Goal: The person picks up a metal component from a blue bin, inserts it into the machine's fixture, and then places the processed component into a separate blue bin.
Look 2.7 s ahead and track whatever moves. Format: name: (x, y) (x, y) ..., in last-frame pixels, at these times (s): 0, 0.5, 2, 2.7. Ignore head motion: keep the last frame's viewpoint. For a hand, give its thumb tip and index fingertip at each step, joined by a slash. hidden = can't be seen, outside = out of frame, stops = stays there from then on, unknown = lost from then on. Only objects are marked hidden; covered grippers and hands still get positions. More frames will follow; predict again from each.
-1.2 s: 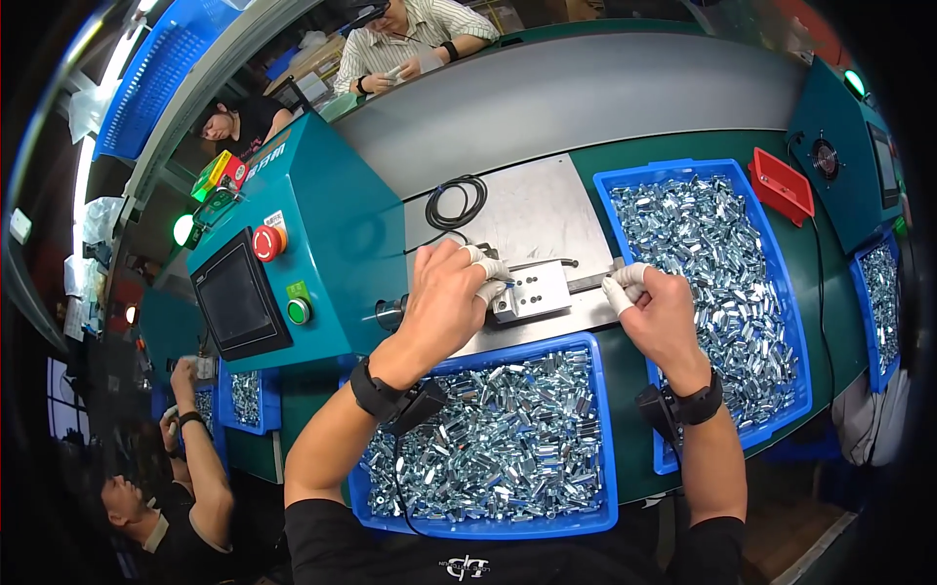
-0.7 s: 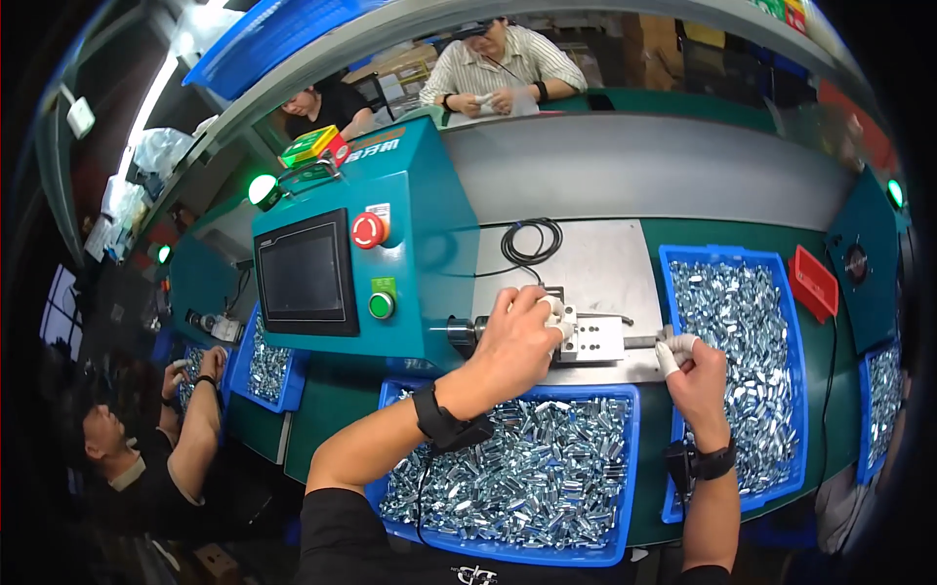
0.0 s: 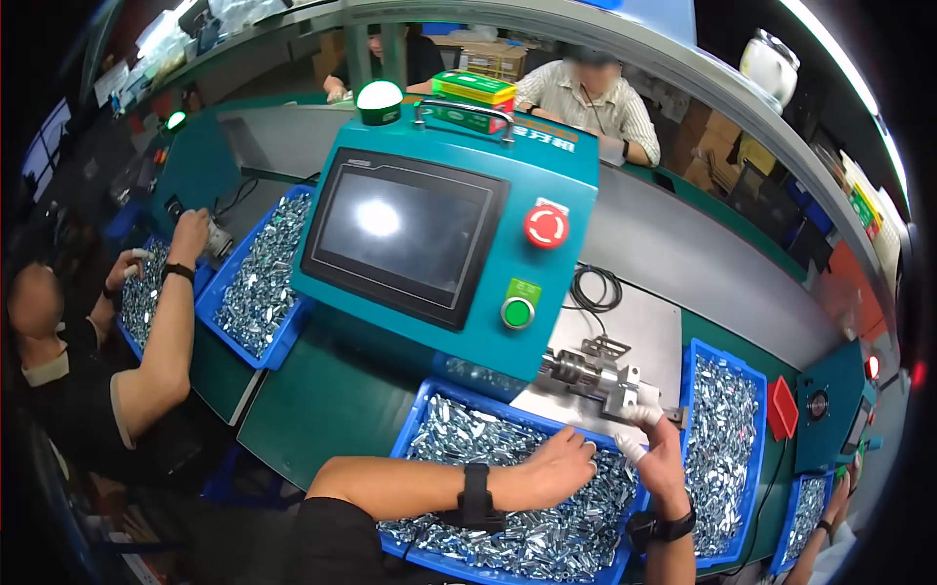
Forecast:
left hand: (565, 479)/(573, 474) (566, 484)/(568, 482) (552, 469)/(566, 464) (569, 450)/(585, 433)
right hand: (615, 439)/(622, 420) (622, 453)/(625, 422) (610, 386)/(626, 351) (670, 397)/(683, 388)

